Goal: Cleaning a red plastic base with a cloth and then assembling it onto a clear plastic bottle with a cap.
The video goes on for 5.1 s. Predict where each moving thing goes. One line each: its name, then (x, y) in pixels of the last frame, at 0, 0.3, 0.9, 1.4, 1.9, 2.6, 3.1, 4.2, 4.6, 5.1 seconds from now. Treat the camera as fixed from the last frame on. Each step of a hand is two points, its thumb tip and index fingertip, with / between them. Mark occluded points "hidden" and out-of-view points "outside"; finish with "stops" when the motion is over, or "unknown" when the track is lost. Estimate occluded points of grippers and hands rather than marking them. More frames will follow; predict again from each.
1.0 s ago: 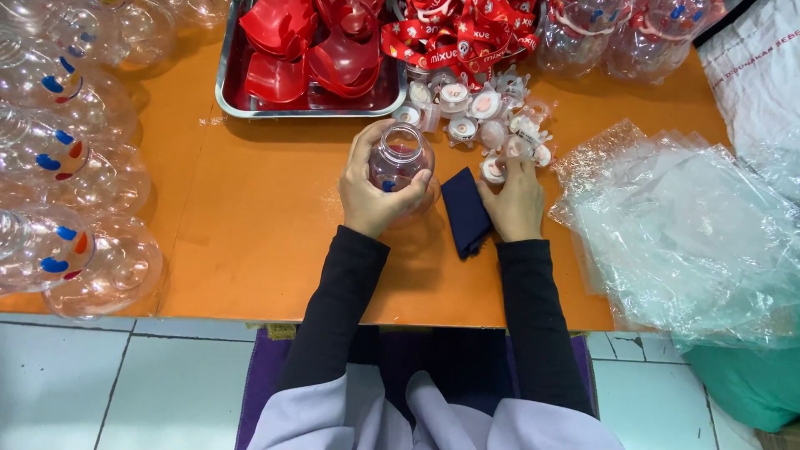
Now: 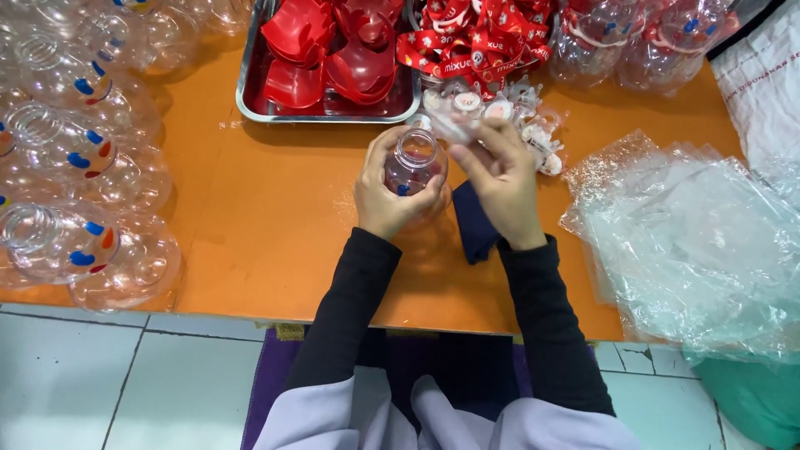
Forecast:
white and clear bottle cap: (458, 127) (420, 138) stops
right hand: (447, 148)/(453, 118) (412, 162)/(414, 143) (406, 159)/(411, 146) (412, 166)/(416, 145) (396, 154)/(427, 147) (402, 165)/(394, 119) (385, 168)/(428, 107) (407, 161)/(413, 98) (402, 152)/(426, 97) (394, 146)/(431, 98)

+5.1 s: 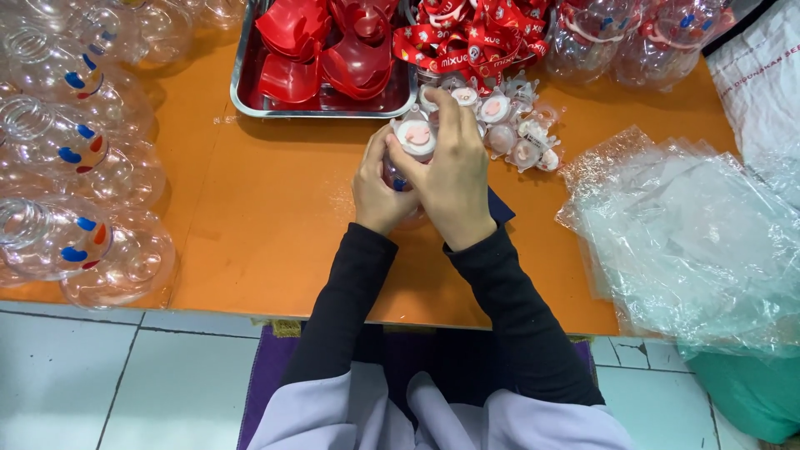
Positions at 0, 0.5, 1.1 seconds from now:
right hand: (391, 140)/(428, 91) (388, 132)/(434, 95) (397, 150)/(386, 112)

